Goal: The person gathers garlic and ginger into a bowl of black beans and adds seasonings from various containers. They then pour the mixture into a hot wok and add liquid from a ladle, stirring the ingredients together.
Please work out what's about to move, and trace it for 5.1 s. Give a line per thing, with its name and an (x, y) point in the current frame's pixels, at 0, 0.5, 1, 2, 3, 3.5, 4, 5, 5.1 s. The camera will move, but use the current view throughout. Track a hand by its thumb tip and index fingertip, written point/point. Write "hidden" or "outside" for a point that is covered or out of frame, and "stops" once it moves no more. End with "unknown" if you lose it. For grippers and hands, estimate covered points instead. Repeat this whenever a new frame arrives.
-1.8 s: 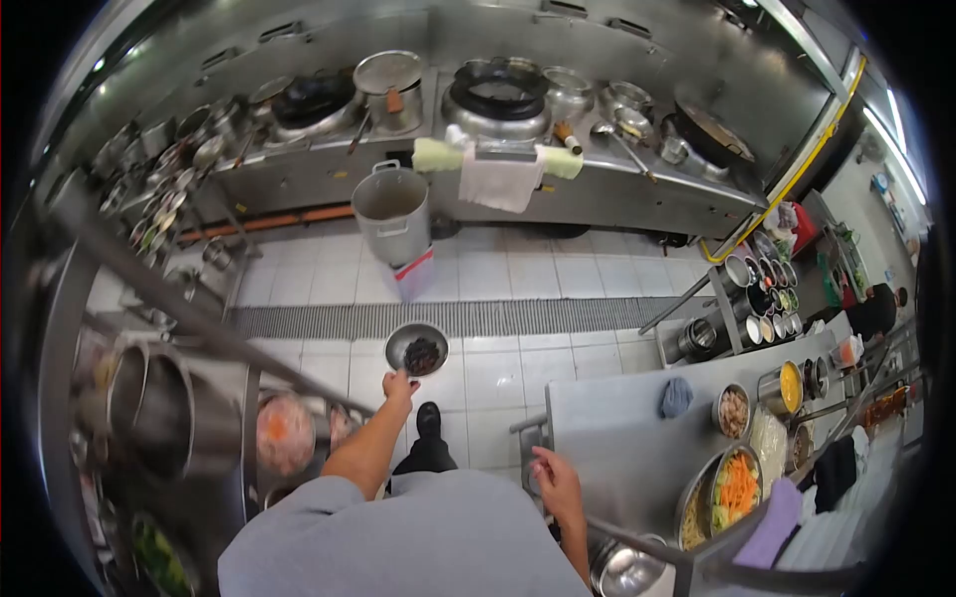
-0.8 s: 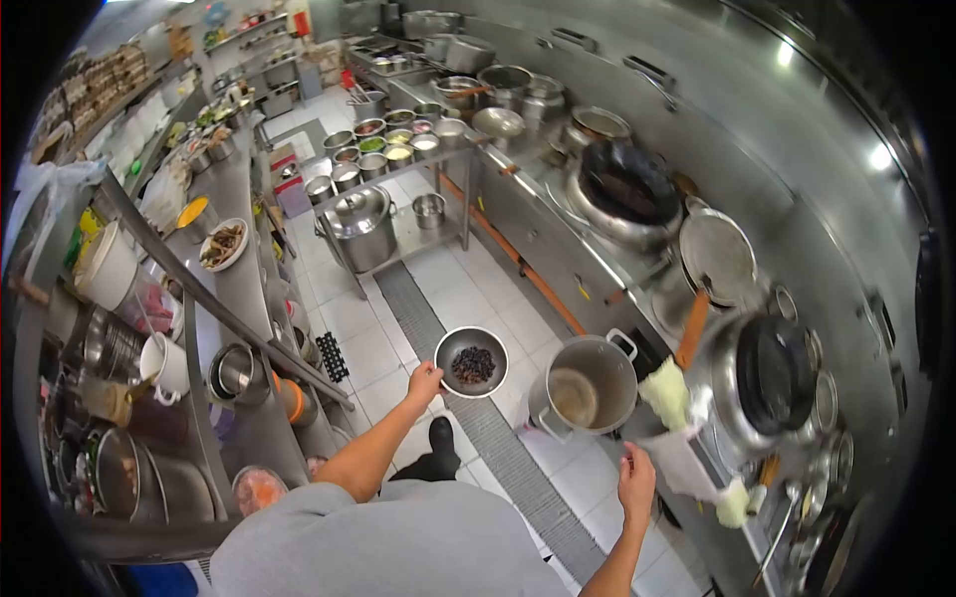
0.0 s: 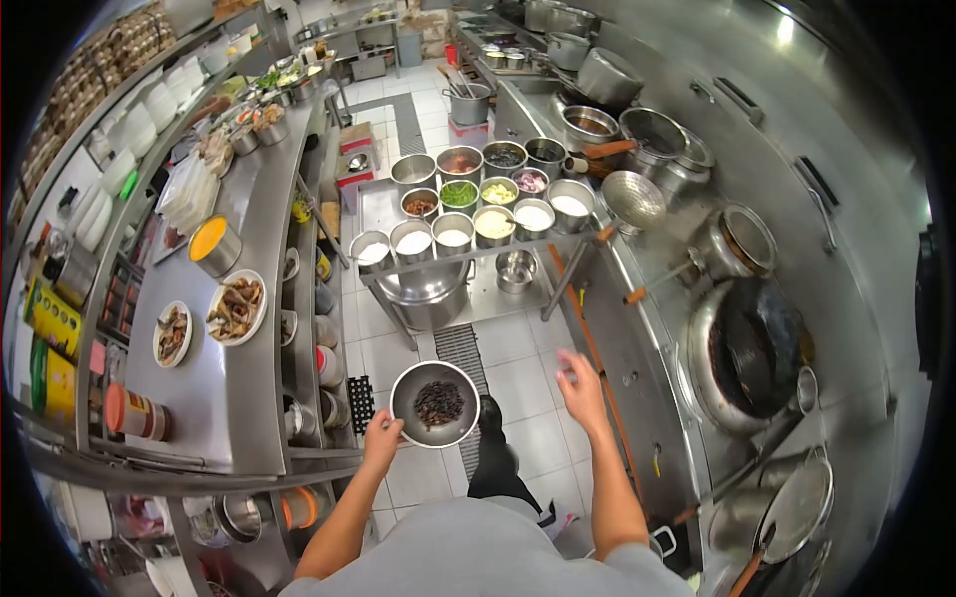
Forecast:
steel bowl of black beans: (435, 403) (403, 331) (428, 312) (444, 307) (464, 334) (520, 458) (576, 584) (591, 589) (591, 592)
handful of chopped pale green aromatics: hidden hidden hidden (502, 212) (551, 302) (748, 585) outside stops
left hand: (400, 423)/(395, 427) (378, 360)/(376, 362) (402, 337)/(398, 339) (419, 329)/(413, 333) (430, 346)/(427, 341) (477, 446)/(474, 444) (542, 581)/(542, 573) (564, 576)/(567, 571) (570, 575)/(573, 573)
right hand: (560, 376)/(560, 354) (492, 192)/(497, 182) (492, 201)/(489, 191) (495, 197)/(493, 191) (575, 274)/(566, 270) (773, 593)/(776, 589) unknown

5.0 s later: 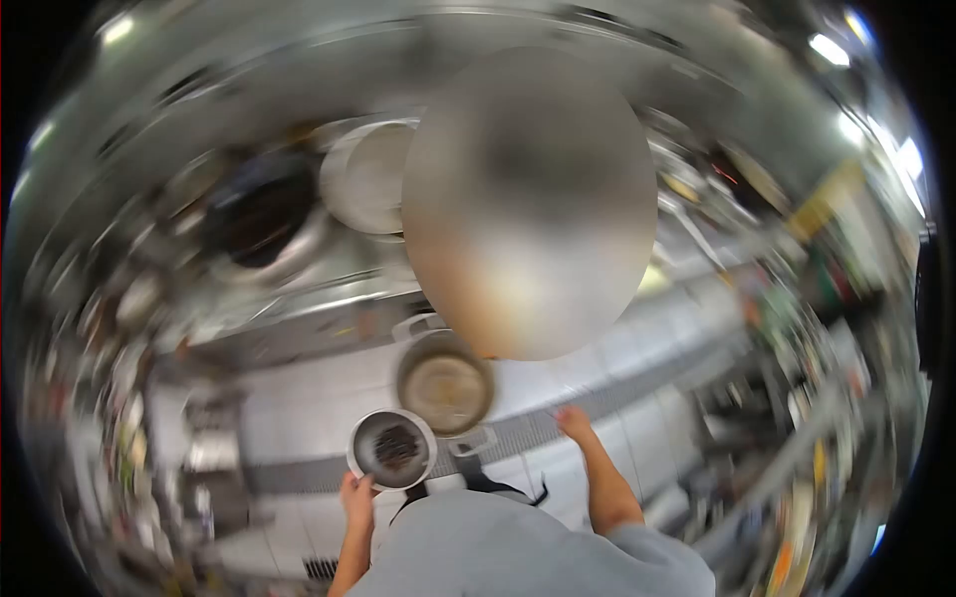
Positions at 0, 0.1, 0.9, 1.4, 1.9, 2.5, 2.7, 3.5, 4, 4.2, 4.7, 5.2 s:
steel bowl of black beans: (393, 449) (405, 445) (484, 280) stops
steel container of fried garlic: (132, 503) (132, 503) (132, 503) (132, 503) (132, 503) (135, 503) (134, 503) (233, 452) (462, 417) (517, 388) (584, 270) (571, 179)
left hand: (370, 476)/(368, 471) (378, 466)/(377, 462) (472, 307)/(470, 311) (451, 341)/(451, 344) (257, 521)/(248, 522) (138, 515)/(142, 520) (133, 515)/(138, 520) (219, 465)/(220, 471) (439, 420)/(430, 425) (495, 387)/(485, 392) (569, 265)/(562, 271) (566, 169)/(561, 169)
right hand: (557, 419)/(560, 419) (572, 430)/(569, 413) (609, 409)/(609, 398) (585, 386)/(581, 377) (451, 428)/(450, 428) (321, 460)/(319, 447) (310, 460)/(310, 448) (239, 478)/(237, 461) (463, 448)/(465, 437) (539, 411)/(536, 408) (613, 273)/(613, 275) (589, 189)/(589, 190)

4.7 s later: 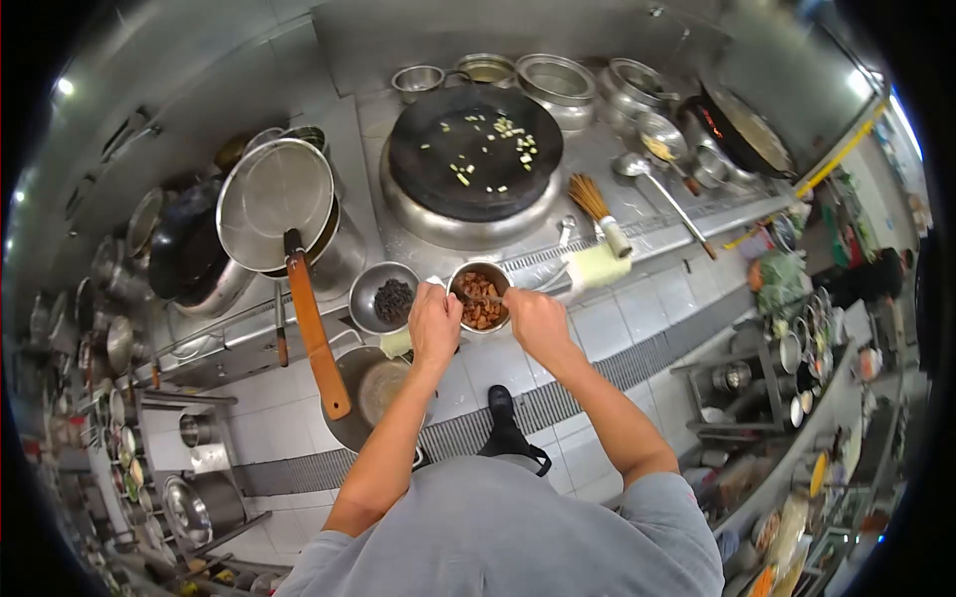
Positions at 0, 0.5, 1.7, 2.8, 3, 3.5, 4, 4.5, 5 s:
steel container of fried garlic: (480, 297) (484, 164) (475, 144) (123, 516) (132, 540) (137, 576) (136, 527) hidden hidden
left hand: (452, 297)/(444, 305) (453, 164)/(447, 166) (456, 137)/(449, 138) (126, 518)/(134, 525) (143, 543)/(148, 546) (155, 584)/(158, 585) (151, 535)/(153, 538) (181, 476)/(172, 466) (353, 361)/(357, 350)
right hand: (512, 304)/(516, 305) (495, 183)/(497, 183) (525, 143)/(524, 144) (230, 472)/(217, 465) (215, 455)/(206, 449) (225, 419)/(217, 414) (272, 458)/(274, 450) (336, 500)/(337, 491) (499, 545)/(505, 536)

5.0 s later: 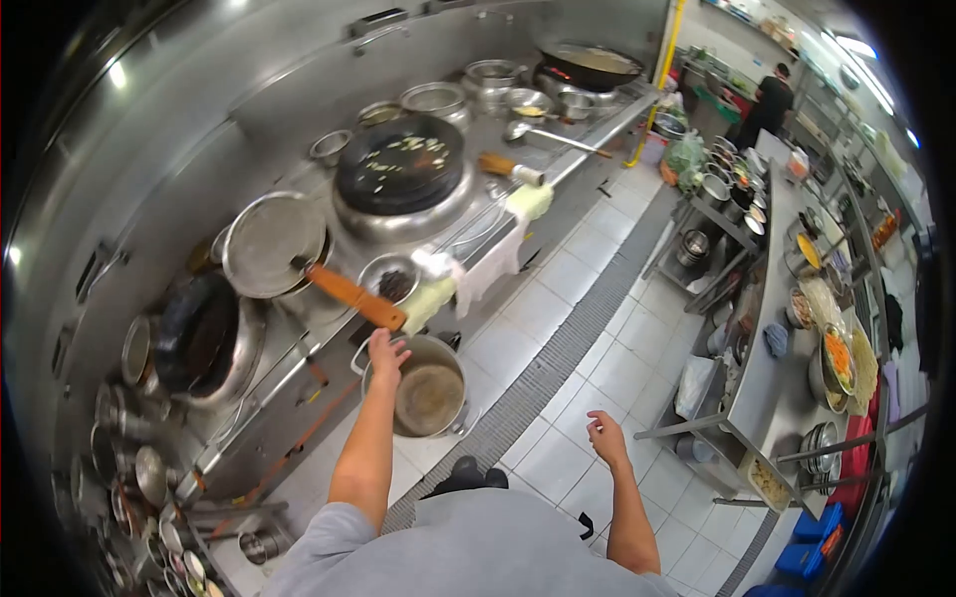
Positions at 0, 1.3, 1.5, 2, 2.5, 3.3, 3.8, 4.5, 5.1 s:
steel bowl of black beans: (390, 279) (477, 180) (511, 141) (525, 110) (524, 124) (529, 109) (527, 117) (534, 125) (540, 142)
long steel ladle: (553, 137) (553, 137) (552, 138) (558, 96) (601, 49) (587, 50) (569, 89) (542, 145) (542, 145)
perforated steel skimmer with wooden handle: (526, 104) (526, 104) (526, 104) (526, 104) (526, 104) (526, 104) (526, 104) (526, 104) (454, 71)
pile of shredded ginger: (527, 110) (527, 110) (527, 110) (527, 110) (527, 110) (527, 110) (527, 110) (527, 110) (462, 72)
left hand: (384, 332)/(383, 328) (479, 213)/(472, 221) (511, 171)/(507, 175) (523, 130)/(521, 132) (530, 147)/(523, 151) (531, 132)/(531, 133) (531, 143)/(534, 145) (542, 155)/(542, 156) (554, 170)/(559, 173)
right hand: (590, 426)/(589, 415) (617, 169)/(614, 162) (606, 148)/(604, 139) (592, 100)/(586, 103) (612, 62)/(613, 61) (615, 49)/(609, 52) (597, 107)/(594, 99) (572, 113)/(572, 113) (526, 76)/(515, 73)

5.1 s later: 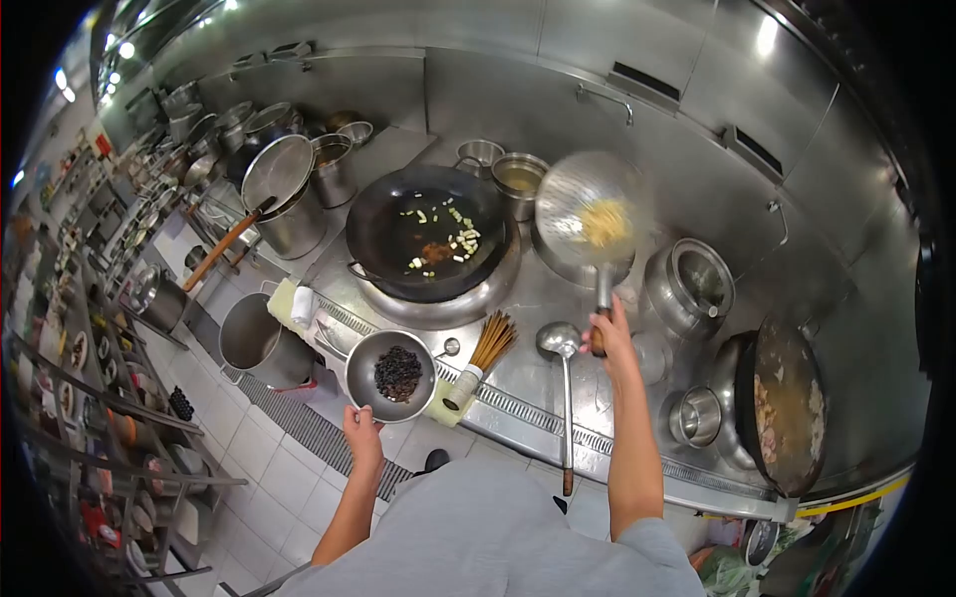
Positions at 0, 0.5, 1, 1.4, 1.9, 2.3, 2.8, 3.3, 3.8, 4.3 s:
steel bowl of black beans: (390, 375) (317, 398) (326, 386) (413, 369) (555, 370) (521, 348) (403, 227) (549, 342) (627, 565) outside
long steel ladle: (566, 396) (566, 396) (566, 396) (566, 396) (566, 396) (566, 389) (561, 397) (573, 428) (598, 512) hidden
perforated steel skimmer with wooden handle: (593, 212) (434, 182) (523, 155) (659, 338) (659, 355) stops
pile of shredded ginger: (603, 224) (418, 224) (418, 224) (418, 224) (418, 224) (418, 224) hidden hidden hidden hidden
left hand: (367, 406)/(367, 413) (309, 431)/(310, 438) (312, 419)/(313, 422) (384, 393)/(383, 393) (523, 380)/(516, 385) (484, 360)/(480, 364) (369, 240)/(368, 247) (513, 331)/(512, 334) (617, 550)/(617, 547) outside
right hand: (595, 313)/(608, 295) (481, 261)/(475, 222) (518, 261)/(541, 236) (630, 386)/(629, 390) (648, 426)/(657, 423) (558, 463)/(573, 446) (537, 434)/(547, 426) (544, 468)/(549, 463) outside outside

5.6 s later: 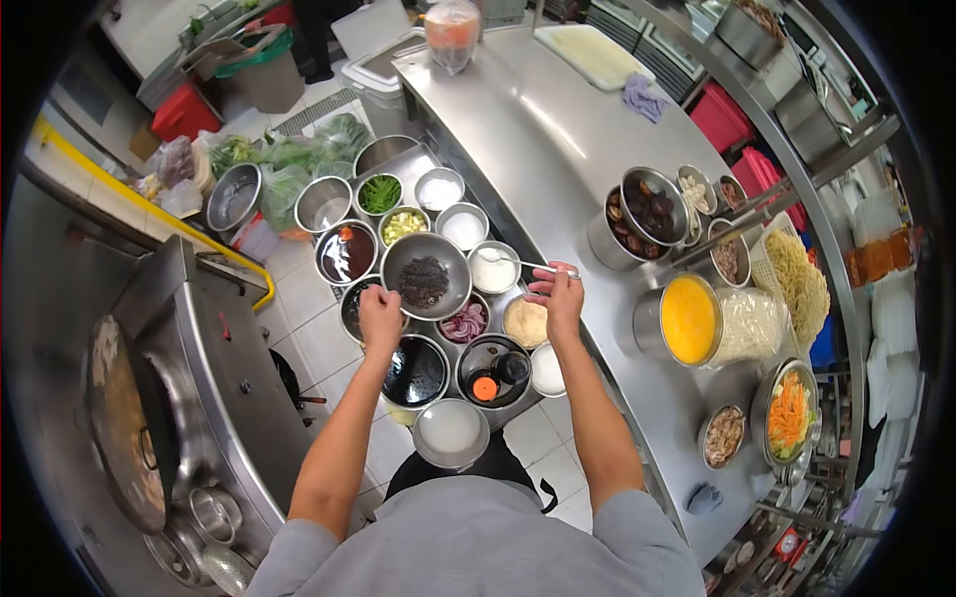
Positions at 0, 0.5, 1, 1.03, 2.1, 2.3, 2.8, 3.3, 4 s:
steel bowl of black beans: (426, 276) (438, 274) (422, 279) (424, 279) (467, 288) (470, 294) (474, 290) (468, 285) (463, 292)
small metal seasoning spoon: (529, 264) (515, 285) (526, 278) (528, 278) (572, 349) (581, 341) (575, 351) (577, 354) (568, 346)
left hand: (393, 294)/(386, 306) (405, 295)/(400, 305) (386, 296)/(380, 305) (388, 296)/(382, 305) (428, 300)/(421, 309) (433, 303)/(426, 309) (437, 296)/(430, 299) (427, 291)/(422, 297) (423, 305)/(417, 311)
right hand: (561, 267)/(550, 265) (538, 278)/(532, 276) (555, 280)/(545, 278) (556, 279)/(546, 277) (590, 349)/(582, 346) (602, 342)/(592, 340) (556, 355)/(558, 345) (560, 355)/(560, 348) (582, 349)/(574, 346)

